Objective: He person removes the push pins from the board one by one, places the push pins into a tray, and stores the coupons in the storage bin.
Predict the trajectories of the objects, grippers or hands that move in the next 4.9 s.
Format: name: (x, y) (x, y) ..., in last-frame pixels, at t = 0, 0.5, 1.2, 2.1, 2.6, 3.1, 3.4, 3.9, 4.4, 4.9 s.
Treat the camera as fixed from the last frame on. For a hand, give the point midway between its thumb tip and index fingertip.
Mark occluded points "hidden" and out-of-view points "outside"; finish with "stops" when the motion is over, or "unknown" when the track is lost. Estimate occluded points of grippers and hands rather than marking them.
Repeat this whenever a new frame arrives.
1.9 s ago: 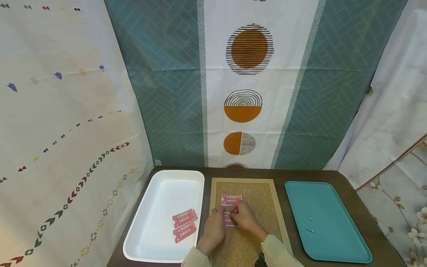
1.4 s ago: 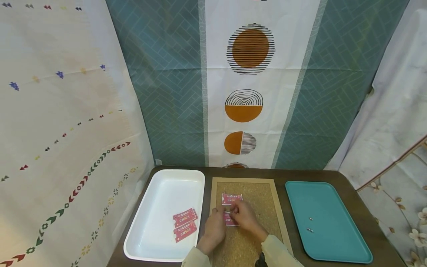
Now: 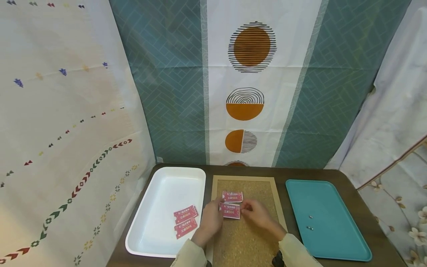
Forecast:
pink coupon: (230, 211) (226, 205) (221, 203) (210, 202) (205, 201) (198, 200) (195, 202) (191, 205) (187, 209) (188, 214)
small metal push pin: (242, 210) (249, 209) (256, 207) (268, 207) (274, 207) (281, 209) (284, 210) (290, 211) (297, 212) (301, 215)
left hand: (221, 206) (217, 200) (211, 199) (201, 199) (195, 198) (189, 198) (186, 199) (181, 202) (178, 206) (178, 209)
right hand: (240, 211) (248, 210) (255, 208) (266, 208) (271, 207) (278, 209) (282, 211) (287, 212) (296, 213) (299, 215)

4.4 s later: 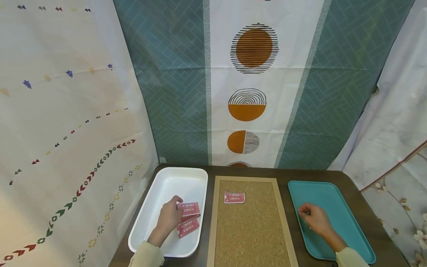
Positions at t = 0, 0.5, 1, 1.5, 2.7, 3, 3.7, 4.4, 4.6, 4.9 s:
small metal push pin: (300, 213) (303, 216) (306, 218) hidden (306, 219) stops
left hand: (180, 206) (181, 209) (180, 213) (179, 207) (209, 190) (214, 190) (221, 189) (225, 193) stops
right hand: (298, 214) (301, 217) (303, 219) (302, 215) (265, 198) (258, 195) (245, 191) (234, 192) stops

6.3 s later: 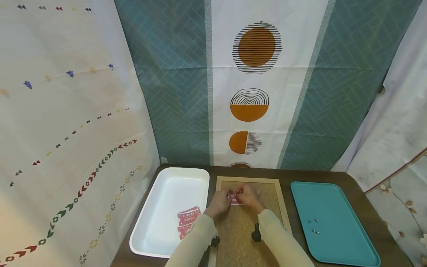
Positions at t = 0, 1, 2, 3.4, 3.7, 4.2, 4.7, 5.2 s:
pink coupon: (235, 200) (235, 200) (235, 200) (237, 196) (236, 193) (231, 191) (222, 191) (212, 192)
small metal push pin: (236, 194) (236, 194) (236, 194) (250, 193) (255, 193) (262, 195) (269, 198) (276, 199)
left hand: (230, 197) (230, 197) (229, 197) (230, 192) (228, 189) (223, 187) (214, 188) (205, 188)
right hand: (234, 195) (234, 195) (235, 195) (250, 193) (255, 194) (261, 195) (267, 199) (274, 201)

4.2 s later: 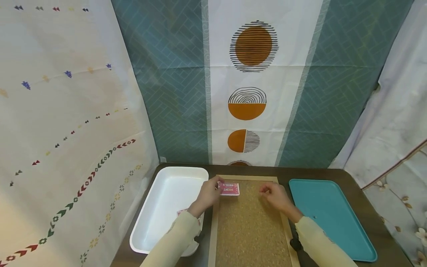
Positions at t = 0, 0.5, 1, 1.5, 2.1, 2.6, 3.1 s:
pink coupon: (230, 189) (221, 189) (211, 190) (207, 194) (196, 197) (188, 201) (187, 209)
small metal push pin: (260, 193) (267, 195) (274, 197) (279, 200) (292, 203) (301, 208) (311, 216)
left hand: (221, 185) (213, 186) (203, 187) (199, 191) (189, 195) (179, 200) (179, 207)
right hand: (259, 193) (266, 196) (273, 198) (278, 200) (291, 204) (299, 209) (310, 217)

